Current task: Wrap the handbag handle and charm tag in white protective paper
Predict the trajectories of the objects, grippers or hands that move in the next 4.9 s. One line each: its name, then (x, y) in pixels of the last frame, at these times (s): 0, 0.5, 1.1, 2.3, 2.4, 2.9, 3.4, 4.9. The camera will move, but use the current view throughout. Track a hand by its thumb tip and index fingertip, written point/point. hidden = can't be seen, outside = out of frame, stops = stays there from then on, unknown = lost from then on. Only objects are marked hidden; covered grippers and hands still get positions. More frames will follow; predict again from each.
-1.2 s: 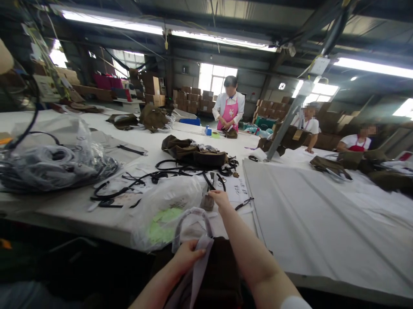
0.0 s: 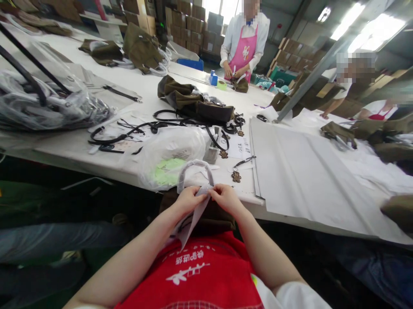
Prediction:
olive handbag with wrapped handles: (201, 215) (201, 210) (203, 205) (200, 210) (199, 211) (199, 208) (196, 210) (202, 205)
white protective paper: (193, 219) (193, 211) (192, 203) (189, 213) (189, 213) (198, 201) (195, 204) (194, 204)
right hand: (209, 194)/(211, 200) (214, 195)/(214, 198) (222, 140)/(221, 141) (199, 211)/(200, 220) (197, 206)/(199, 218) (195, 205)/(197, 213) (195, 198)/(198, 208) (213, 147)/(213, 149)

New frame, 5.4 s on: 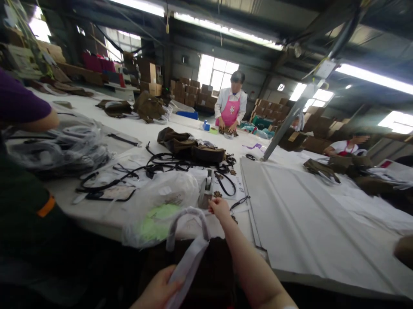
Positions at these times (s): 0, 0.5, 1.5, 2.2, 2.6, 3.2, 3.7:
olive handbag with wrapped handles: (197, 270) (189, 270) (188, 275) (186, 280) (191, 278) (187, 279) (187, 275)
white protective paper: (186, 270) (183, 278) (176, 276) (172, 291) (173, 293) (173, 289) (179, 279)
left hand: (186, 276)/(188, 276) (190, 279)/(190, 280) (159, 305)/(166, 272) outside/(163, 295) outside outside/(164, 308) outside
right hand: (207, 199)/(211, 203) (189, 277)/(195, 286) (169, 291)/(168, 302) (202, 242)/(202, 247) unknown

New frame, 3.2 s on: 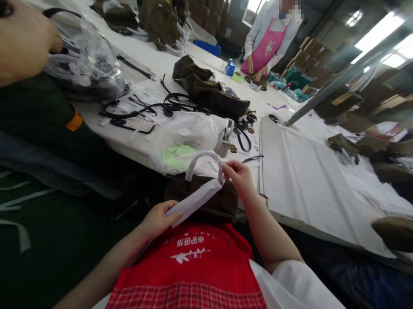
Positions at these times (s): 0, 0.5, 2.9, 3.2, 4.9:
olive handbag with wrapped handles: (203, 199) (202, 197) (300, 198) (355, 207) (342, 131)
white protective paper: (192, 203) (196, 198) (295, 203) (336, 192) hidden
left hand: (185, 212)/(184, 212) (185, 213)/(187, 213) (204, 183)/(201, 180) (222, 175)/(223, 163) unknown
right hand: (221, 166)/(221, 169) (184, 210)/(191, 220) (364, 210)/(351, 207) outside/(407, 213) (239, 108)/(242, 97)

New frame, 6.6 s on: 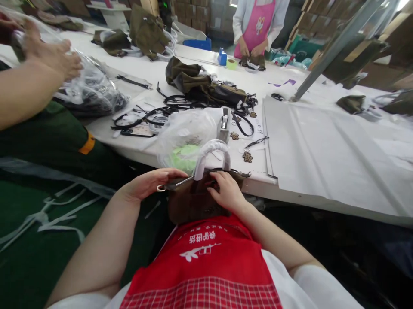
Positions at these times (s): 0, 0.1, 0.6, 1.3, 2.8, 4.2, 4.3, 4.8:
olive handbag with wrapped handles: (201, 196) (199, 198) (195, 196) (193, 189) (199, 209) (186, 204) (187, 202) (182, 204)
left hand: (175, 175)/(187, 176) (183, 176)/(190, 178) (186, 190)/(192, 186) (189, 183)/(190, 183) (193, 184)/(197, 187) (183, 184)/(192, 179) (182, 183)/(192, 178) (182, 198)/(193, 194)
right hand: (210, 188)/(209, 175) (208, 188)/(206, 178) (205, 188)/(204, 185) (240, 188)/(231, 188) (189, 201)/(183, 199) (194, 199)/(195, 201) (193, 201)/(195, 203) (187, 139)/(188, 146)

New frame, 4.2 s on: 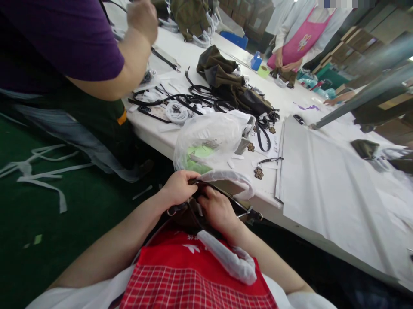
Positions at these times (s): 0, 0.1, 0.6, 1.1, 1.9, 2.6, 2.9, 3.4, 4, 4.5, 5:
olive handbag with wrapped handles: (203, 215) (204, 213) (211, 219) (208, 214) (205, 205) (204, 209) (205, 214) (204, 217) (192, 221) (200, 211) (215, 209)
plastic bag of green and white packets: (208, 144) (208, 144) (208, 144) (208, 144) (208, 144) (208, 144) (208, 144) (208, 144) (208, 144) (204, 144) (219, 122)
small green and white packets: hidden hidden hidden hidden (237, 182) (207, 197) (208, 208) (203, 211) hidden hidden hidden
left hand: (197, 186)/(205, 183) (196, 185)/(206, 181) (192, 201)/(203, 200) (190, 200)/(199, 199) (202, 187)/(200, 189) (204, 185)/(201, 189) (211, 191)/(210, 191) (208, 193)/(207, 194) (199, 194)/(200, 189) (192, 170)/(185, 164) (212, 141)/(209, 140)
right hand: (201, 203)/(200, 206) (200, 205)/(200, 208) (231, 149)/(224, 154) (194, 149)/(192, 152) (240, 179)/(231, 169) (204, 197)/(200, 195) (211, 197)/(206, 198) (208, 198)/(206, 199) (193, 219)/(184, 216) (200, 224)/(187, 213) (213, 218)/(204, 214)

